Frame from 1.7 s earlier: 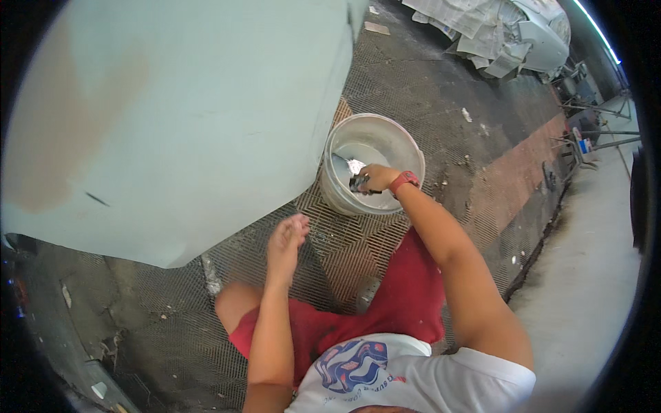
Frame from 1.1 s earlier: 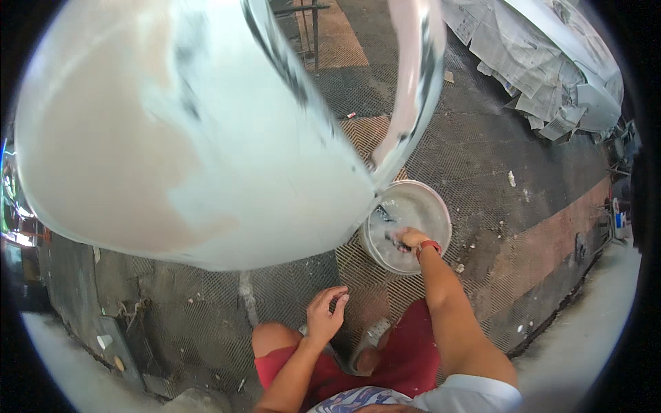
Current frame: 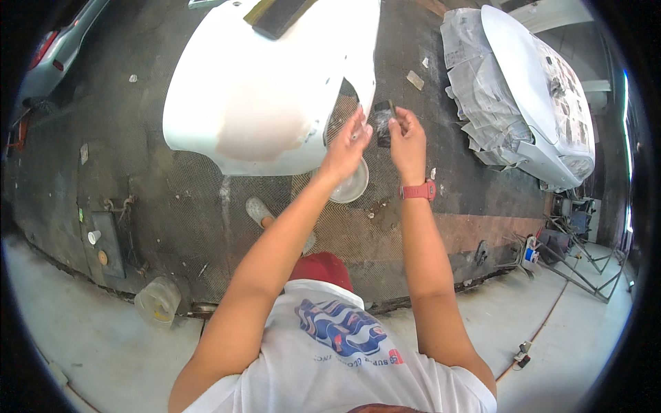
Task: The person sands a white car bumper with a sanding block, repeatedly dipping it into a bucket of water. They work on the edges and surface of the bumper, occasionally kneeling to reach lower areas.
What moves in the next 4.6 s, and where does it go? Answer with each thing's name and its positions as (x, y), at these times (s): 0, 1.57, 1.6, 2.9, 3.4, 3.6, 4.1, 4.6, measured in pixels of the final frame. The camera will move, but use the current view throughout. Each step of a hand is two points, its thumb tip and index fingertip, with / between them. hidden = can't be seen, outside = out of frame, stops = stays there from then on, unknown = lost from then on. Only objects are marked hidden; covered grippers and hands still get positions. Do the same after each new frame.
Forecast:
small black sanding block: (384, 124) (352, 112) (351, 115) (350, 139) (396, 163) (411, 184) (402, 220) (363, 103)
left hand: (368, 125)/(357, 110) (353, 122)/(342, 116) (354, 116)/(343, 110) (349, 142)/(348, 126) (382, 143)/(384, 116) (353, 99)/(368, 77) (322, 146)/(345, 130) (323, 95)/(318, 38)
right hand: (391, 121)/(393, 110) (342, 77)/(366, 48) (343, 77)/(366, 49) (343, 71)/(361, 48) (404, 150)/(394, 144) (412, 175)/(411, 173) (405, 212)/(405, 209) (360, 103)/(365, 100)

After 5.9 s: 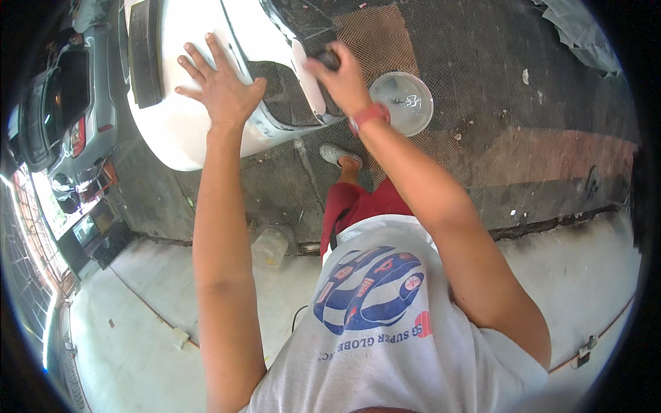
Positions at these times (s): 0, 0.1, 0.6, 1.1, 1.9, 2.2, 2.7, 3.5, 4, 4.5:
small black sanding block: (326, 60) (335, 112) (320, 49) (323, 60) (320, 103) (316, 99) (311, 92) (315, 108) (317, 117) (280, 48)
right hand: (306, 72)/(323, 61) (312, 102)/(331, 92) (299, 67)/(319, 59) (299, 65)/(315, 56) (322, 121)/(307, 96) (311, 94)/(299, 61) (318, 115)/(320, 84) (316, 127)/(316, 101) (319, 132)/(317, 108) (299, 80)/(289, 50)

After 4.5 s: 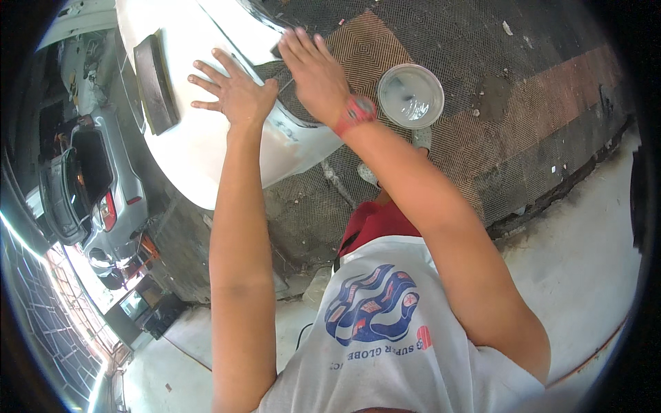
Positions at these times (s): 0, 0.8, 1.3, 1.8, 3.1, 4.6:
small black sanding block: (280, 50) (278, 48) (277, 47) (290, 41) hidden (414, 112)
right hand: (307, 75)/(288, 49) (354, 112)/(329, 90) (311, 73)/(286, 47) (318, 63)/(294, 40) (335, 88)/(304, 73) (416, 110)/(409, 107)

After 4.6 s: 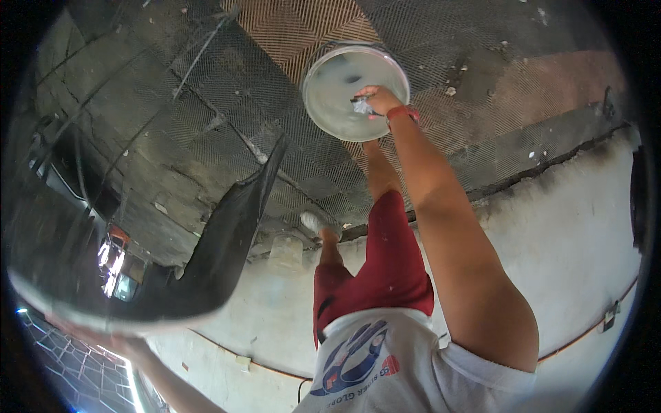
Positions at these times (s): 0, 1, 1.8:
small black sanding block: (362, 104) (367, 109) (219, 409)
right hand: (366, 101)/(356, 95) (368, 86)/(357, 91) outside/(181, 405)

